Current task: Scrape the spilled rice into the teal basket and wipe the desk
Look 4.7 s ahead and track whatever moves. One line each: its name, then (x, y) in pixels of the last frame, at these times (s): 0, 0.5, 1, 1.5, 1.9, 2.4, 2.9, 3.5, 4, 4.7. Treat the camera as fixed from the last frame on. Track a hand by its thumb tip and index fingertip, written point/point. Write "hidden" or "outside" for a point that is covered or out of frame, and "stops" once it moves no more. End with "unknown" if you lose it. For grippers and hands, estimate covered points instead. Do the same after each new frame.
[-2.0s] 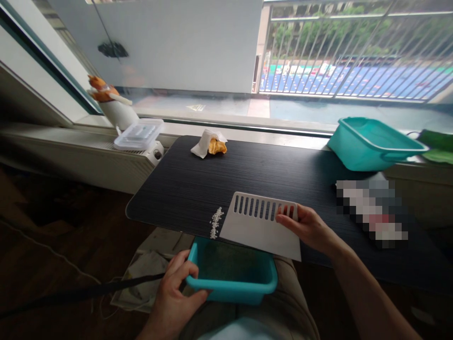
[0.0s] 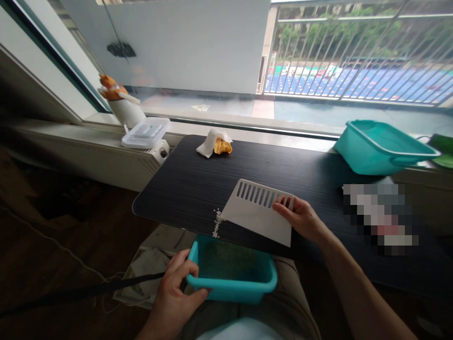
white slotted scraper: (258, 211) (259, 213) (256, 214) (246, 219) (246, 217) (254, 195) (241, 200) (234, 226) (307, 259) outside
teal plastic basket: (232, 270) (228, 268) (225, 267) (223, 266) (220, 266) (220, 266) (218, 264) (208, 274) (227, 277) (300, 137)
small pile of white rice: (217, 223) (217, 223) (216, 223) (209, 234) (206, 231) (215, 217) hidden hidden hidden hidden
left hand: (197, 282)/(195, 285) (195, 281)/(191, 284) (191, 282)/(188, 285) (188, 282)/(184, 285) (185, 282)/(181, 286) (186, 282)/(182, 285) (184, 281)/(180, 284) (170, 299)/(167, 302) (177, 319)/(155, 328) (302, 135)/(293, 129)
right hand: (273, 205)/(274, 208) (275, 209)/(277, 212) (271, 208)/(272, 211) (261, 212)/(263, 216) (260, 210)/(262, 214) (267, 196)/(268, 199) (254, 200)/(256, 204) (250, 220)/(250, 225) (333, 242)/(317, 244) outside

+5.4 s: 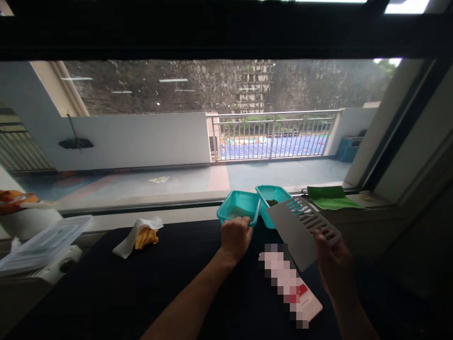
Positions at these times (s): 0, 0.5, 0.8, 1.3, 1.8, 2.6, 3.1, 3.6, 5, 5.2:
white slotted scraper: (303, 231) (261, 236) (234, 239) (209, 229) (192, 222) stops
teal plastic basket: (239, 211) (248, 207) (246, 211) stops
white paper tissue: (133, 236) (133, 236) (133, 236) (133, 236) (133, 236) (134, 284) (135, 298) (136, 304) (142, 285) (142, 298)
left hand: (251, 228)/(247, 222) (264, 225)/(261, 217) (191, 281)/(196, 280) outside outside (76, 291)/(107, 286) (104, 290)/(114, 287) (93, 282)/(108, 284) (73, 307)/(69, 307) (57, 303)/(88, 292)

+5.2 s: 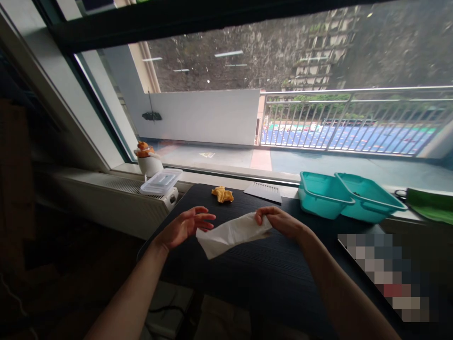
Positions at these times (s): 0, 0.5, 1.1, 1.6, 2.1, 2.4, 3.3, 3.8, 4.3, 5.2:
white paper tissue: (232, 234) (231, 231) (242, 244) (304, 245) (226, 256) (300, 298) (238, 252) (233, 251) (263, 257) (283, 280)
left hand: (204, 214)/(211, 215) (231, 220)/(232, 221) (238, 221)/(242, 221) (227, 226)/(226, 218) (204, 247)/(206, 239) (198, 255)/(201, 246) (231, 242)/(230, 250) (229, 239)/(225, 246) (220, 250)/(219, 238) (189, 260)/(191, 253)
right hand: (263, 223)/(260, 224) (248, 209)/(234, 204) (246, 253)/(236, 253) (307, 259)/(290, 242) (215, 284)/(218, 256) (290, 331)/(289, 291) (249, 241)/(243, 240) (257, 260)/(246, 254) (270, 256)/(267, 237) (270, 317)/(268, 282)

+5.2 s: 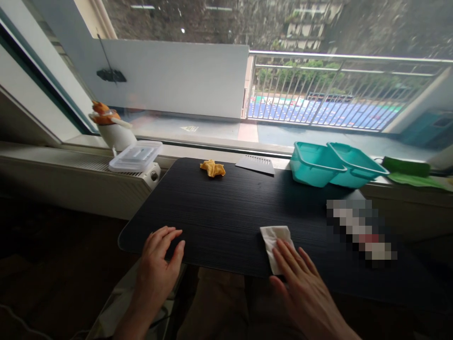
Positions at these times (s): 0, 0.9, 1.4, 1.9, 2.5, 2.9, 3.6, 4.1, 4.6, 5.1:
white paper tissue: (277, 246) (276, 207) (224, 208) (231, 205) (235, 203) (237, 206) (244, 190) (252, 178) (262, 169) (276, 172)
left hand: (181, 239)/(181, 232) (168, 235)/(169, 228) (174, 234)/(175, 226) (197, 215)/(198, 210) (225, 193)/(232, 195) (236, 203)/(237, 201) (221, 228)/(222, 220) (212, 225)/(213, 216) (209, 223)/(210, 214) (214, 225)/(214, 216)
right hand: (267, 278)/(264, 249) (261, 222)/(266, 208) (208, 226)/(205, 213) (232, 191)/(236, 198) (238, 182)/(235, 184) (238, 190)/(232, 195) (244, 200)/(238, 192) (250, 187)/(245, 182) (251, 177)/(251, 171) (265, 182)/(268, 175)

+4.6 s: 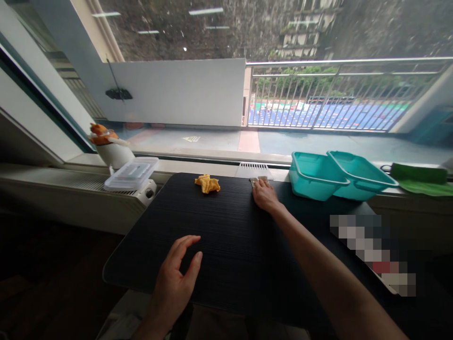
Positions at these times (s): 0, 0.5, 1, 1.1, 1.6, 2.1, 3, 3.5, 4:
white paper tissue: (258, 182) (274, 185) (275, 184) (265, 186) (228, 188) (215, 191) (188, 187) (186, 199) (175, 197)
crumpled yellow cloth: (207, 184) (207, 184) (207, 184) (207, 184) (207, 184) (207, 184) (192, 173) (197, 164) (197, 164)
left hand: (198, 251)/(199, 239) (202, 253)/(204, 241) (209, 255)/(210, 242) (209, 256)/(210, 243) (206, 249)/(207, 238) (197, 243)/(200, 233) (180, 251)/(182, 239) (175, 245)/(177, 236) (166, 249)/(171, 240)
right hand: (247, 191)/(248, 185) (263, 197)/(266, 188) (261, 193)/(265, 185) (253, 197)/(259, 187) (218, 200)/(222, 188) (204, 207)/(210, 194) (174, 201)/(183, 188) (180, 215)/(183, 198) (173, 209)/(172, 197)

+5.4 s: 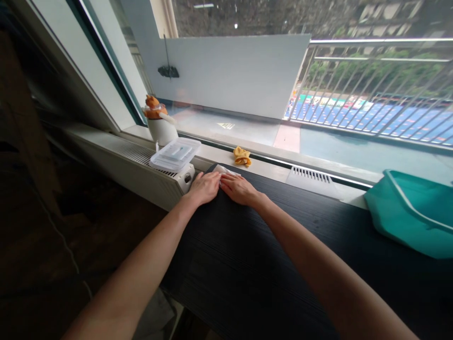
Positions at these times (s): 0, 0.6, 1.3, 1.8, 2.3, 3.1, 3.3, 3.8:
white paper tissue: (225, 173) (227, 175) (226, 179) (223, 181) (219, 179) (194, 214) (182, 236) (179, 244)
left hand: (223, 187)/(223, 178) (221, 184)/(221, 175) (218, 184)/(219, 177) (215, 185)/(218, 179) (212, 184)/(213, 176) (175, 219)/(188, 209) (161, 241)/(177, 228) (158, 252)/(173, 238)
right hand: (221, 187)/(216, 184) (223, 189)/(217, 184) (221, 193)/(221, 187) (214, 199)/(216, 187) (207, 194)/(209, 186) (176, 243)/(180, 227) (162, 275)/(169, 250) (157, 293)/(166, 259)

